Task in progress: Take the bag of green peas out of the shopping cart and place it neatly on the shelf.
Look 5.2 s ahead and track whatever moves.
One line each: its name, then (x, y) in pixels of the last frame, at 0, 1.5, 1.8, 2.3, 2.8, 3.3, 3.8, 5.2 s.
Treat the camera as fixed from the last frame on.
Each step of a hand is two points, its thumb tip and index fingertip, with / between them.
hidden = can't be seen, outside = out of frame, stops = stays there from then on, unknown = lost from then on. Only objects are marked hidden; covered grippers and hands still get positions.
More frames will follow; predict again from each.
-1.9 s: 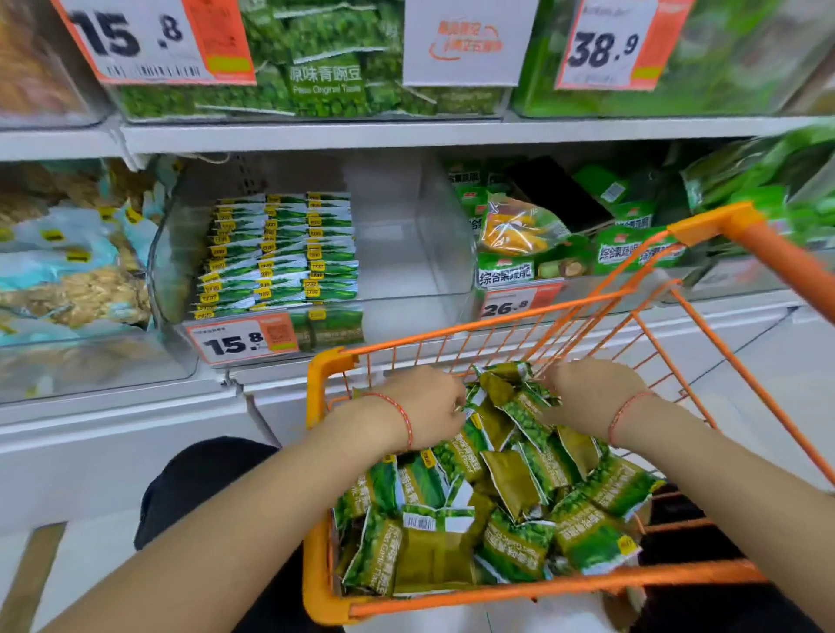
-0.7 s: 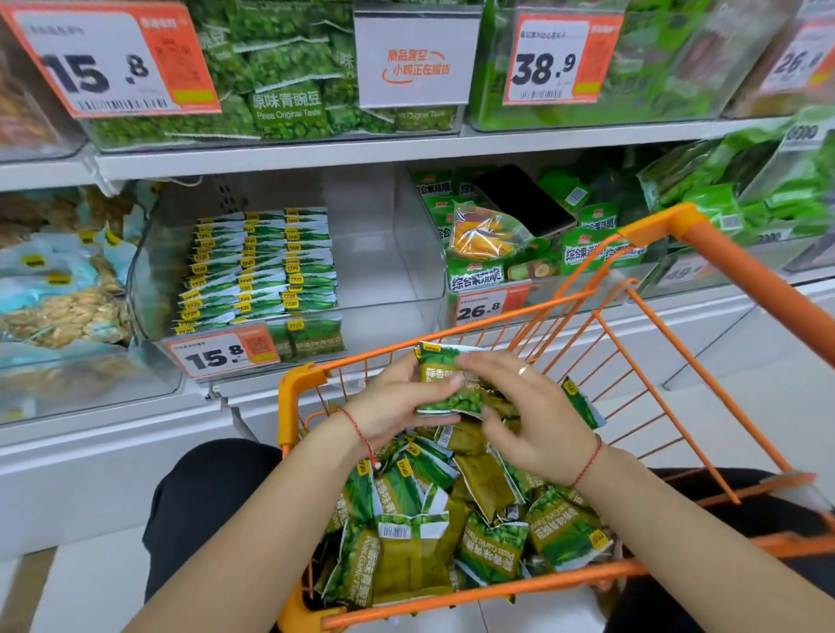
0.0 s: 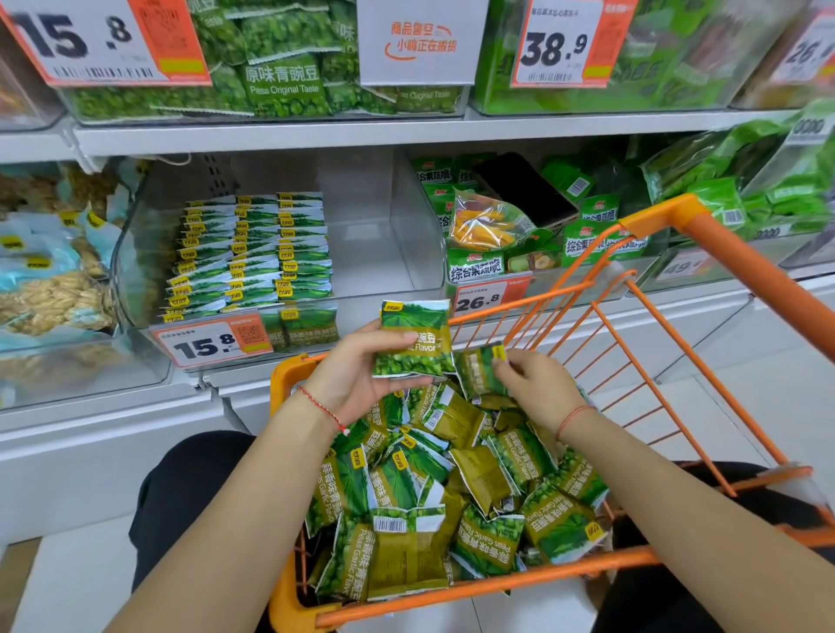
bunch of green pea packets: (415, 339) (440, 336) (385, 285) (372, 241) (354, 218) (353, 215) (352, 215) (346, 221)
left hand: (429, 345)/(419, 320) (461, 338)/(432, 277) (386, 261)/(354, 220) (289, 249)/(257, 228) (281, 254)/(257, 234) (278, 257)/(252, 231) (277, 257)/(258, 238) (413, 428)/(433, 418)
right hand: (495, 356)/(506, 381) (474, 321)/(451, 331) (375, 298)/(375, 264) (360, 250)/(374, 221) (345, 227)/(359, 204) (351, 216)/(372, 186) (347, 235)/(347, 218) (511, 451)/(457, 412)

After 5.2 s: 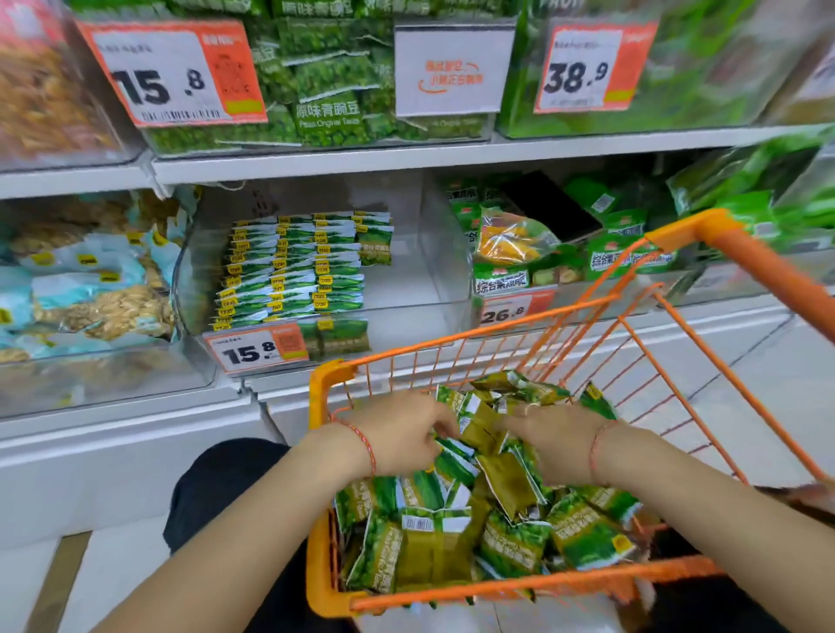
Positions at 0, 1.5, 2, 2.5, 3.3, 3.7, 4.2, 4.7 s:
bunch of green pea packets: (476, 420) (479, 400) (492, 368) (552, 351) (544, 368) (517, 373) (509, 367) (497, 370)
left hand: (440, 434)/(459, 426) (490, 404)/(481, 364) (496, 347)/(482, 339) (501, 360)/(507, 368) (479, 363)/(479, 369) (499, 335)/(491, 332) (516, 349)/(506, 362) (491, 345)/(483, 356)
right hand: (537, 461)/(483, 421) (501, 400)/(482, 359) (509, 396)/(486, 364) (556, 337)/(552, 340) (536, 335)/(566, 343) (553, 319)/(512, 338) (513, 356)/(517, 351) (514, 356)/(521, 350)

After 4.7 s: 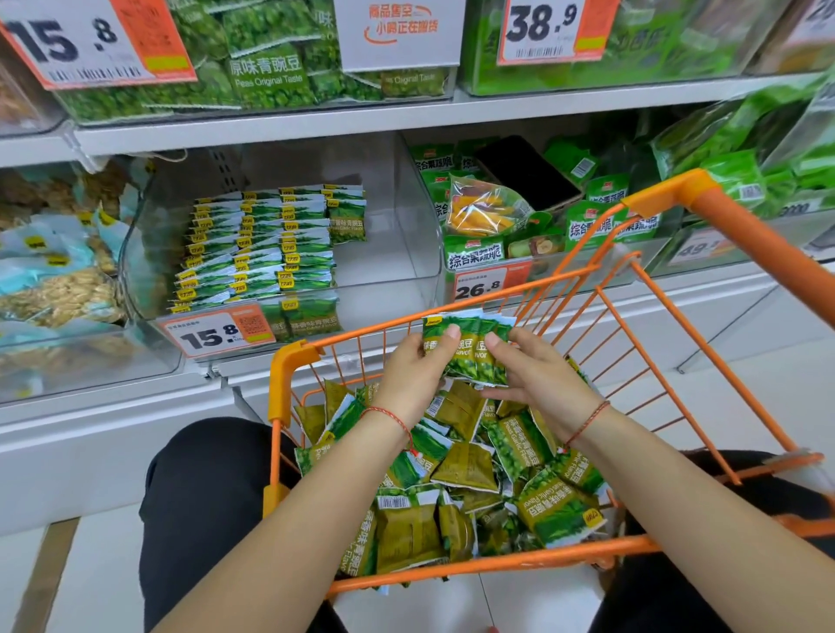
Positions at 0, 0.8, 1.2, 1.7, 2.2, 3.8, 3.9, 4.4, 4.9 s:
bunch of green pea packets: (467, 347) (412, 301) (343, 241) (357, 237) (352, 228) (353, 237) stops
bunch of green pea packets: hidden hidden hidden hidden hidden (420, 452) (420, 452) (420, 452) (396, 448)
left hand: (459, 322)/(454, 333) (414, 272)/(382, 263) (302, 208)/(308, 212) (266, 235)/(251, 228) (270, 237)/(257, 238) (263, 236)/(258, 232) (259, 232)/(261, 223) (379, 462)/(399, 433) (359, 404)/(368, 375)
right hand: (483, 333)/(495, 325) (401, 302)/(408, 294) (320, 250)/(340, 240) (342, 242)/(363, 241) (347, 232)/(354, 227) (378, 167)/(359, 181) (364, 169)/(345, 190) (466, 449)/(470, 433) (376, 465)/(413, 436)

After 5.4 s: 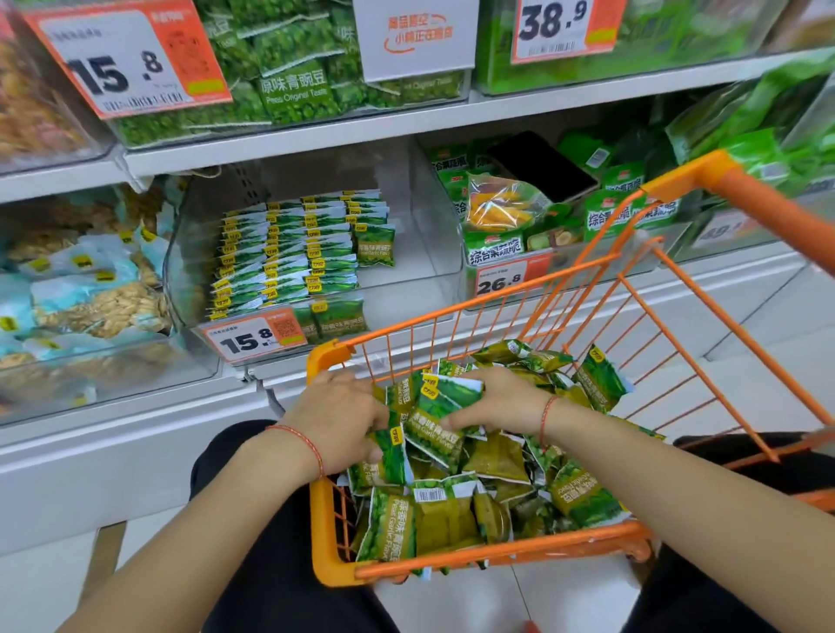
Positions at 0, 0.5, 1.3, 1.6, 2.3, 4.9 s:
bunch of green pea packets: (441, 415) (454, 357) (452, 323) (454, 323) (467, 318) (376, 264)
left hand: (394, 445)/(390, 422) (442, 348)/(444, 350) (438, 311)/(425, 328) (437, 313)/(415, 326) (452, 307)/(464, 295) (290, 268)/(292, 277)
right hand: (433, 424)/(439, 381) (474, 319)/(479, 342) (479, 315)/(477, 320) (480, 308)/(473, 312) (451, 328)/(462, 292) (379, 229)/(386, 222)

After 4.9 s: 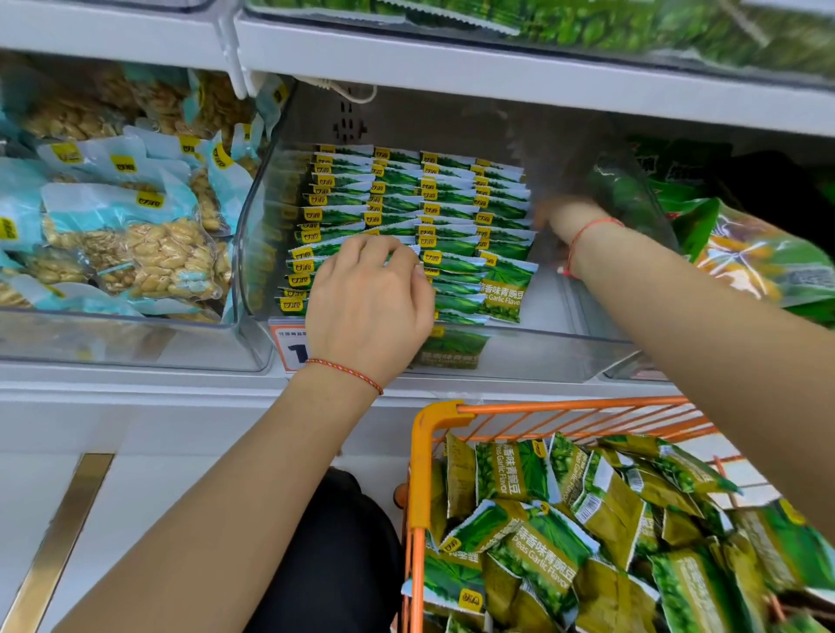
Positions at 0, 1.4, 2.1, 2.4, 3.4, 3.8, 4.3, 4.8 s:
bunch of green pea packets: hidden hidden (674, 466) (730, 466) (704, 477) (714, 478) (724, 471) (794, 456)
left hand: (411, 266)/(401, 272) (541, 513)/(512, 471) (644, 439)/(625, 427) (662, 399)/(710, 428) (686, 471)/(680, 440) (696, 493)/(691, 454) (714, 470)/(699, 428) outside/(650, 568)
right hand: (521, 230)/(526, 220) (653, 513)/(663, 507) (669, 495)/(685, 447) (735, 496)/(742, 462) (736, 480)/(696, 424) (768, 436)/(743, 424) (775, 495)/(728, 438) (788, 438)/(808, 441)

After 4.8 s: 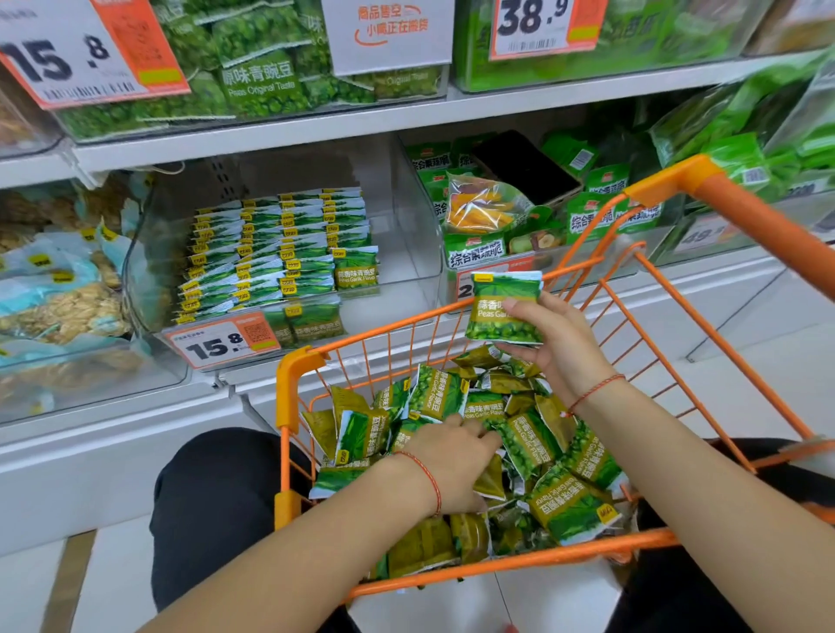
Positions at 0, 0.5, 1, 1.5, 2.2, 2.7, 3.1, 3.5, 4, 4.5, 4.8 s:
bunch of green pea packets: (505, 308) (514, 311) (470, 340) (462, 343) (445, 314) (353, 236) (350, 278) stops
left hand: (485, 493)/(495, 431) (465, 351)/(466, 355) (460, 349)/(449, 330) (471, 346)/(458, 318) (437, 296)/(433, 305) (271, 233)/(257, 223) (250, 224)/(233, 214) (273, 247)/(253, 234) (271, 248)/(259, 243) (273, 250)/(260, 243) (345, 286)/(357, 281)
right hand: (500, 299)/(507, 296) (507, 299)/(530, 289) (478, 335)/(492, 324) (480, 338)/(464, 319) (441, 336)/(443, 299) (340, 243)/(369, 220) (359, 303)/(370, 283) (364, 288)/(376, 270) (360, 294)/(361, 281) (375, 213)/(379, 239) (398, 237)/(384, 251)

